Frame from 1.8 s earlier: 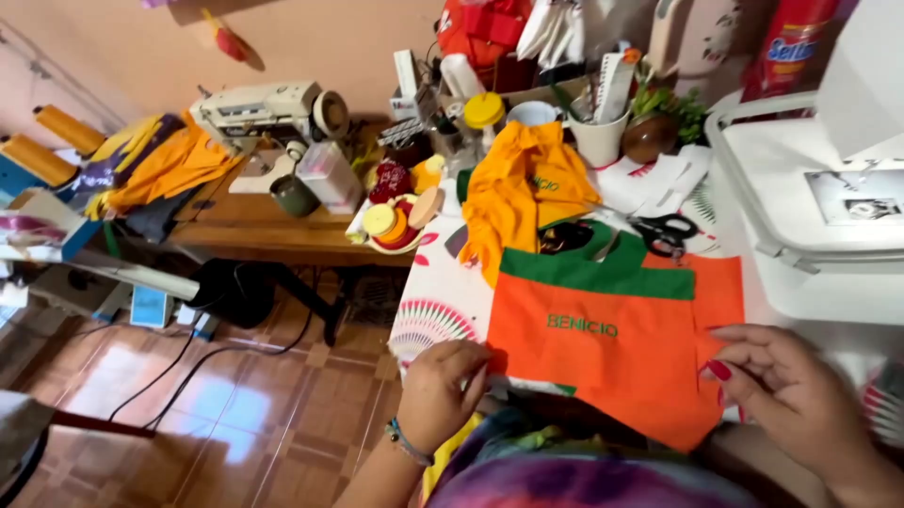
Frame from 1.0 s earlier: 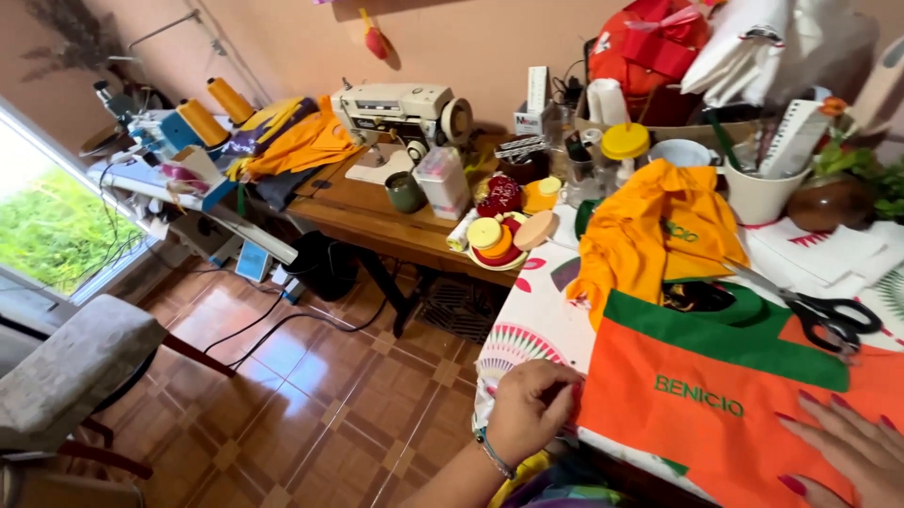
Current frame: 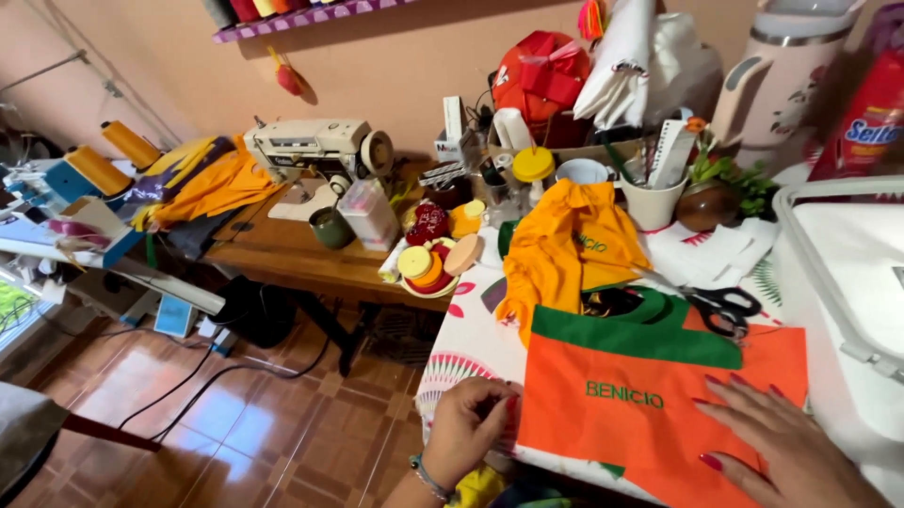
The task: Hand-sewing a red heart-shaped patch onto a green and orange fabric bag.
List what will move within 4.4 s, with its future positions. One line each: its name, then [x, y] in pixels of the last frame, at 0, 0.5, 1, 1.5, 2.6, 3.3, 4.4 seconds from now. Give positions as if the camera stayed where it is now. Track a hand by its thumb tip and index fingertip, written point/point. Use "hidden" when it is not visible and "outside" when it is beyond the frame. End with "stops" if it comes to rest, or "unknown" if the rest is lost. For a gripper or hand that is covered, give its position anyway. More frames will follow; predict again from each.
orange and green fabric bag embroidered BENICIO: [631, 395] [631, 395] [631, 395] [631, 395] [629, 424] outside [651, 464]
red heart-shaped TE AMO pincushion: [427, 222] [427, 222] [431, 212] [424, 198] [492, 360] [505, 350] [505, 350]
left hand: [506, 401]/[513, 400] [431, 246]/[410, 228] [440, 230]/[413, 210] [437, 223]/[408, 184] [481, 415]/[458, 351] outside/[670, 399] [530, 415]/[530, 399]
right hand: [714, 463]/[697, 404] [728, 455]/[715, 417] unknown

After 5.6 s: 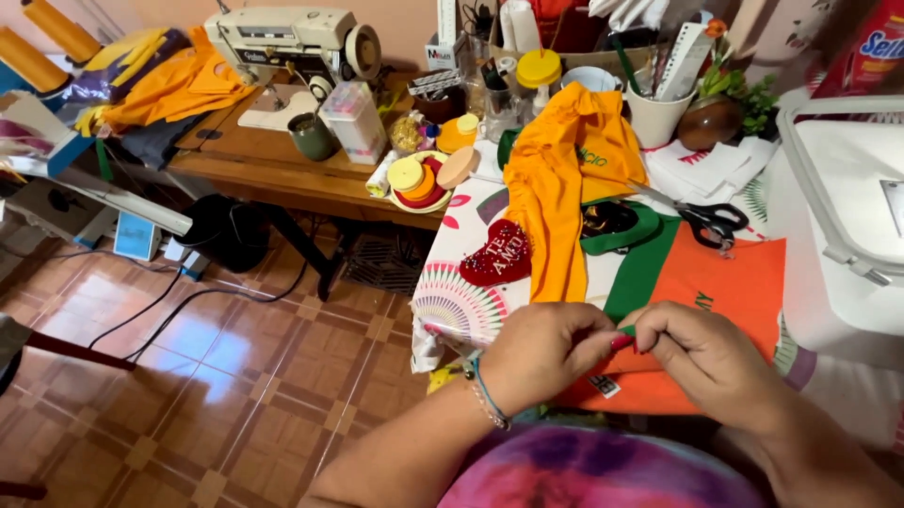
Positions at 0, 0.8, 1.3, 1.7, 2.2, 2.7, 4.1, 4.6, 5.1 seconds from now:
orange and green fabric bag embroidered BENICIO: [629, 378] [616, 375] [658, 420] [634, 404] [647, 354] [654, 362] [654, 361] [652, 364] [628, 380]
left hand: [622, 340]/[610, 344] [596, 332]/[596, 324] [642, 499]/[669, 501] [629, 358]/[634, 250] [622, 272]/[614, 230] [666, 293]/[660, 266] [658, 298]/[659, 285] [665, 318]/[671, 313] [664, 298]/[660, 297]
right hand: [654, 337]/[643, 348] [632, 347]/[621, 313] [642, 311]/[627, 342] [658, 335]/[637, 306] [693, 275]/[699, 246] [684, 301]/[683, 276] [686, 297]/[679, 297] [552, 246]/[545, 241] [488, 249]/[477, 252]

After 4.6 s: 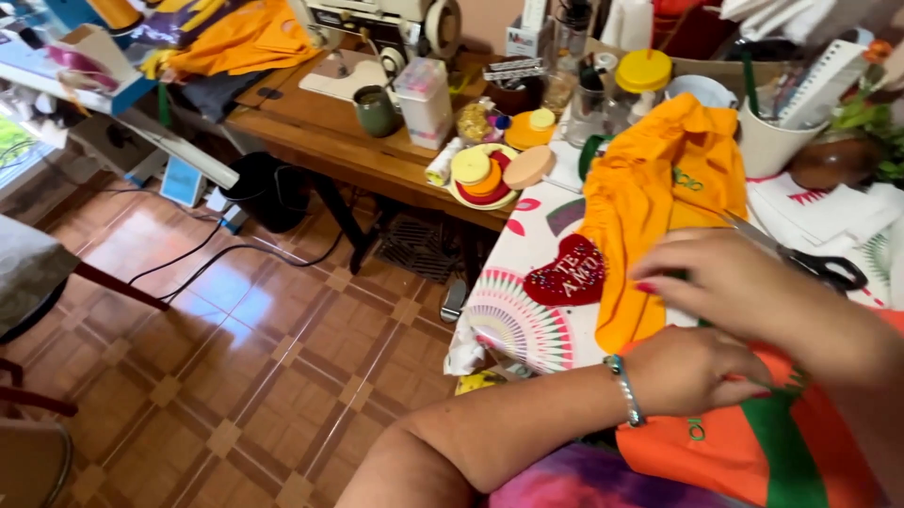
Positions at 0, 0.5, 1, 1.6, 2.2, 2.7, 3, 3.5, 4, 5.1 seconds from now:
orange and green fabric bag embroidered BENICIO: [734, 437] [701, 449] [714, 453] [722, 456] [750, 429] [734, 426] [724, 430] [733, 431] [742, 433] [702, 431]
left hand: [761, 391]/[767, 385] [766, 368]/[757, 364] [752, 359]/[748, 351] [736, 345]/[733, 336] [743, 330]/[751, 336] [738, 327]/[741, 336] [729, 327]/[738, 333] [734, 330]/[739, 335] [766, 339]/[785, 341] [716, 335]/[720, 329]
right hand: [642, 286]/[632, 278] [559, 271]/[545, 271] [560, 272]/[559, 275] [577, 251]/[573, 242] [793, 330]/[795, 339] [776, 332]/[779, 330] [760, 331]/[757, 330] [776, 330]/[775, 326] [790, 325]/[792, 321] [766, 340]/[771, 316]

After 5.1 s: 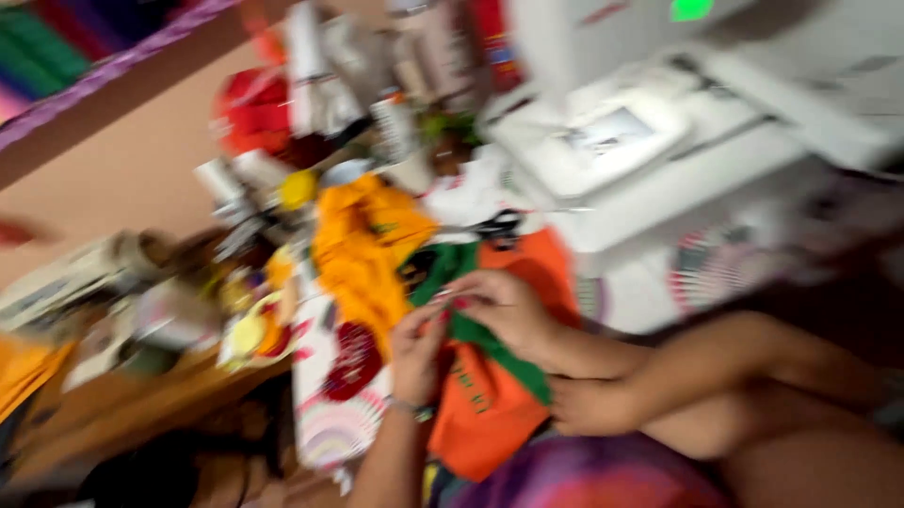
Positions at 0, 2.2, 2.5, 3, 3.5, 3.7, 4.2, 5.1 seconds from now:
orange and green fabric bag embroidered BENICIO: [483, 388] [497, 375] [502, 379] [498, 398] [480, 418] [471, 413] [488, 390] [483, 397]
small sewing pin: hidden [478, 301] [475, 303] [492, 339] [475, 351] [463, 350] hidden hidden
left hand: [445, 319]/[447, 312] [469, 309]/[470, 304] [469, 311]/[470, 306] [479, 354]/[489, 342] [423, 412]/[410, 384] [420, 407]/[408, 380] [430, 374]/[426, 361] [431, 360]/[436, 363]

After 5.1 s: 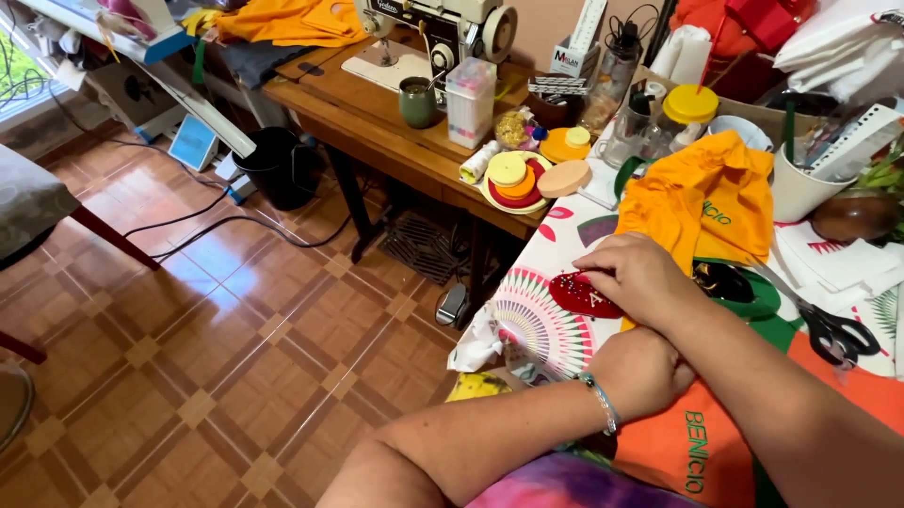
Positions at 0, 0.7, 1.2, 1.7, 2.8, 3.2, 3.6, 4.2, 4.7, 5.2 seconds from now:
orange and green fabric bag embroidered BENICIO: [699, 444] [722, 449] [729, 457] [719, 443] [715, 446] [713, 444] [712, 446] [729, 450] [721, 445] [717, 443]
left hand: [684, 367]/[675, 370] [696, 369]/[697, 366] [705, 365]/[706, 374] [707, 365]/[706, 378] [698, 372]/[696, 386] [700, 377]/[719, 393] [696, 375]/[714, 388] [670, 371]/[684, 357] [669, 356]/[661, 363] [669, 360]/[658, 369]
right hand: [587, 275]/[577, 268] [711, 272]/[704, 273] [770, 353]/[753, 353] [750, 375]/[743, 369] [735, 390]/[741, 386] [732, 396]/[736, 392] [720, 392]/[717, 357] [742, 398]/[738, 384] [728, 378]/[722, 374] [644, 303]/[632, 295]

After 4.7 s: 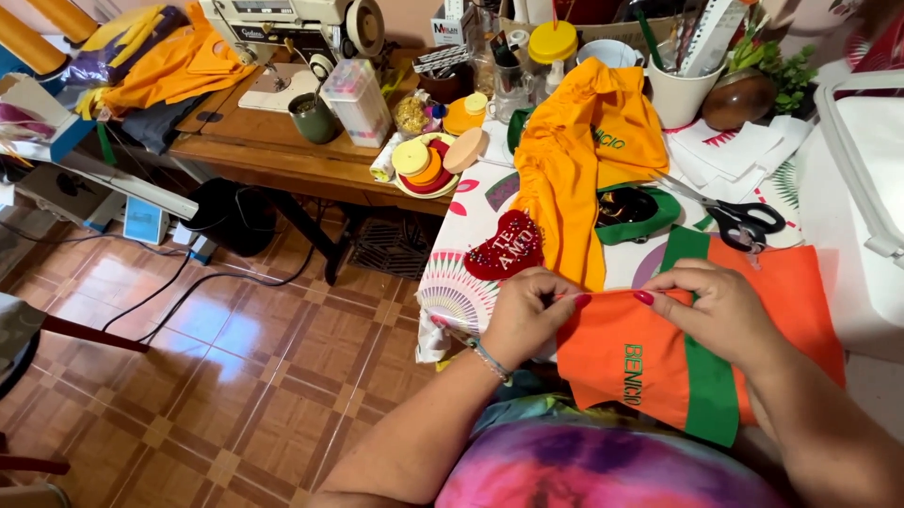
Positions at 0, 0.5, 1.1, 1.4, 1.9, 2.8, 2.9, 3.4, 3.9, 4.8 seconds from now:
orange and green fabric bag embroidered BENICIO: [650, 363] [642, 363] [648, 361] [646, 363] [641, 362] [638, 364] [639, 362] [645, 367] [649, 368] [655, 391]
left hand: [582, 295]/[577, 304] [585, 299]/[579, 310] [590, 307]/[587, 306] [586, 300]/[586, 300] [583, 298]/[584, 294] [588, 298]/[589, 298] [585, 293]/[587, 293] [588, 304]/[598, 309] [604, 305]/[617, 306] [642, 330]/[653, 332]
right hand: [645, 298]/[642, 295] [551, 252]/[540, 247] [520, 264]/[517, 264] [524, 251]/[519, 250] [632, 283]/[629, 283] [626, 302]/[628, 306] [625, 305]/[628, 306] [628, 313]/[628, 310] [633, 316]/[638, 315] [688, 340]/[677, 336]

